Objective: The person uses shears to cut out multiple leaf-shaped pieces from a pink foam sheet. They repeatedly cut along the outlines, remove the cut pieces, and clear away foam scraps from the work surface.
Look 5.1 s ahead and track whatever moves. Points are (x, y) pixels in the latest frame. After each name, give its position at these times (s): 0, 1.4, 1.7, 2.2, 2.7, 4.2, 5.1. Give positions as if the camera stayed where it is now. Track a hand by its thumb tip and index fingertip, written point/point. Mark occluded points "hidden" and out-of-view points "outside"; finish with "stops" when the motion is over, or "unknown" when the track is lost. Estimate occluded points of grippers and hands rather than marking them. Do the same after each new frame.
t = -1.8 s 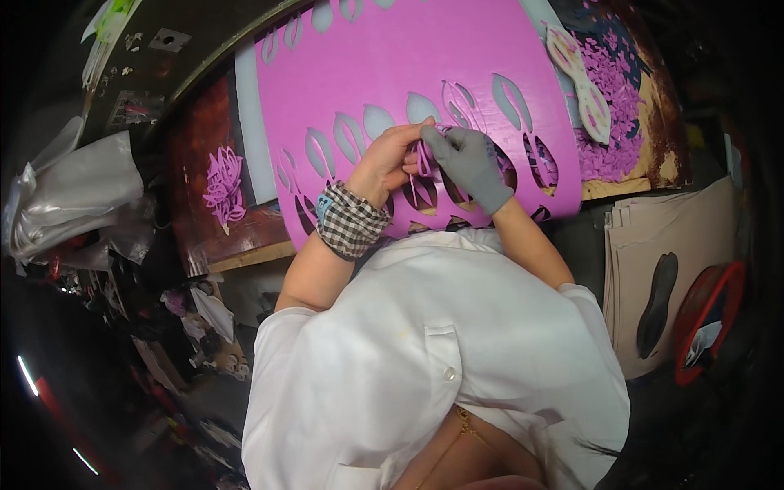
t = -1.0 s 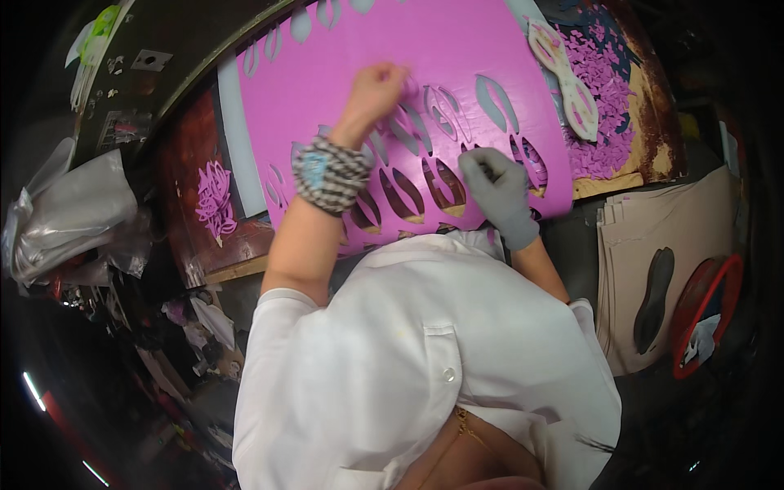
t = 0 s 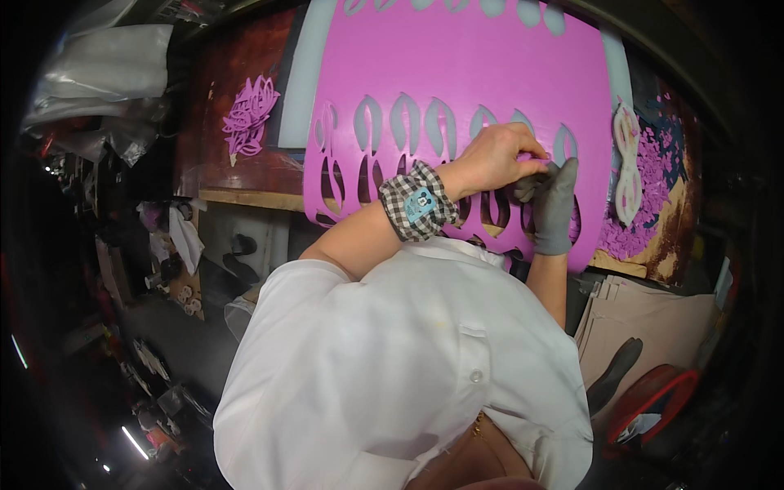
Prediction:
white-backed metal cutting die: (627, 162) (627, 162) (627, 162) (627, 162) (627, 162) (627, 162) (646, 166)
bunch of pink leaf-shaped cutouts: (529, 162) (280, 123) hidden hidden hidden hidden hidden
pink leaf-shaped cutout: (326, 132) (326, 132) (333, 132) (328, 128) (307, 149) hidden hidden
left hand: (541, 161)/(539, 151) (287, 72)/(291, 89) (338, 100)/(326, 100) (329, 103)/(325, 99) (318, 120)/(320, 123) (343, 81)/(338, 60) (350, 119)/(344, 89)
right hand: (566, 156)/(526, 167) (561, 185)/(546, 190) (484, 151)/(475, 159) (346, 135)/(352, 154) (342, 136)/(349, 158) (587, 203)/(595, 203) (645, 205)/(641, 194)

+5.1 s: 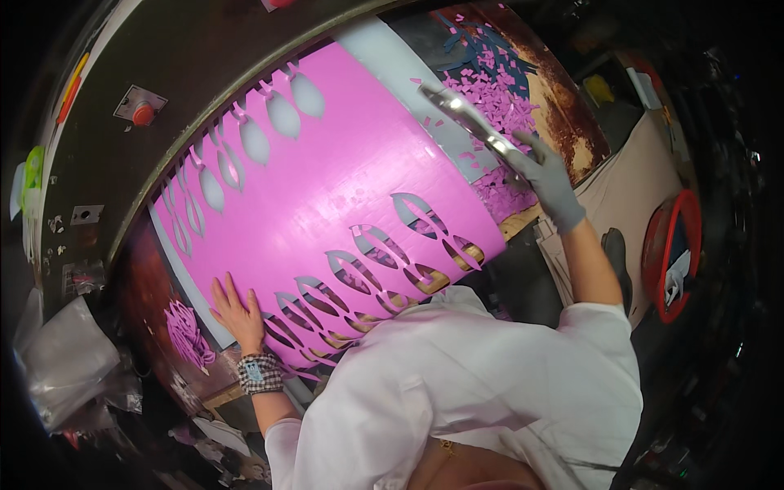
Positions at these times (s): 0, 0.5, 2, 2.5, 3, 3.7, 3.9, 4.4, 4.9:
pink foam sheet: (318, 214) (321, 219) (306, 253) (306, 253) (334, 291) (328, 307) (358, 341) stops
white-backed metal cutting die: (480, 126) (509, 164) (193, 326) (260, 397) (260, 397) (260, 397) (260, 397) (295, 389) (375, 396)
sliding wooden press table with cutting mat: (337, 214) (337, 214) (337, 214) (332, 250) (341, 263) (332, 289) (349, 328) stops
pink leaf-shaped cutout: hidden hidden hidden hidden hidden hidden hidden (291, 328) (282, 358)
pink leaf-shaped cutout: hidden hidden hidden hidden hidden hidden hidden (346, 333) (423, 349)
left hand: (249, 291)/(227, 274) (249, 290)/(225, 273) (204, 294)/(184, 288) (219, 328)/(213, 322) (258, 347)/(263, 349) (265, 363)/(268, 362) (255, 353)/(243, 347) (284, 355)/(264, 346) (294, 368)/(278, 365)
right hand: (512, 152)/(503, 139) (538, 172)/(505, 169) (268, 282)/(249, 266) (415, 194)/(462, 149) (446, 194)/(532, 160) (470, 218)/(474, 198) (314, 314)/(300, 280) (344, 331)/(342, 299) (437, 350)/(428, 319)

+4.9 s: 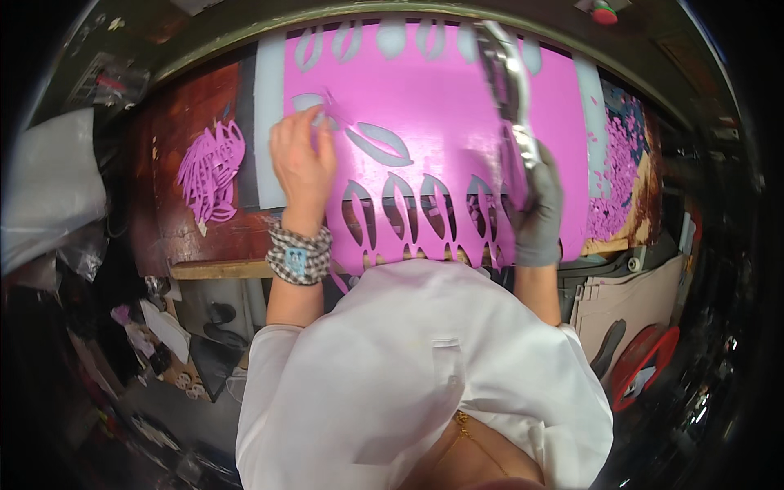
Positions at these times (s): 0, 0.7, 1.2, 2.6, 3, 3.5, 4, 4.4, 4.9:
pink foam sheet: (429, 141) (429, 141) (429, 141) (429, 141) (429, 141) (429, 141) (434, 170) (445, 197) (449, 208)
white-backed metal cutting die: (512, 104) (449, 124) (462, 122) (446, 106) (447, 106) (412, 108) (410, 107) (445, 138) (445, 138)
sliding wooden press table with cutting mat: (410, 147) (410, 147) (410, 147) (410, 147) (410, 147) (410, 147) (414, 169) (428, 193) (436, 200)
pink leaf-shaped cutout: (331, 108) (316, 109) (316, 109) (316, 126) (188, 172) (169, 150) (169, 150) hidden hidden
pink leaf-shaped cutout: (512, 169) (458, 160) (464, 151) hidden hidden hidden hidden hidden hidden
left hand: (335, 129)/(320, 111) (451, 192)/(439, 192) (429, 180)/(424, 177) (280, 104)/(289, 109) (192, 159)/(179, 160) (317, 144)/(303, 121) (296, 134)/(292, 114) (288, 213)/(285, 213) (283, 218)/(283, 217)
right hand: (540, 160)/(531, 138) (487, 150)/(461, 139) (491, 149)/(467, 139) (345, 129)/(369, 156) (453, 146)/(479, 112) (438, 149)/(456, 109) (439, 144)/(471, 101) (629, 155)/(679, 184) (594, 223)/(604, 216)

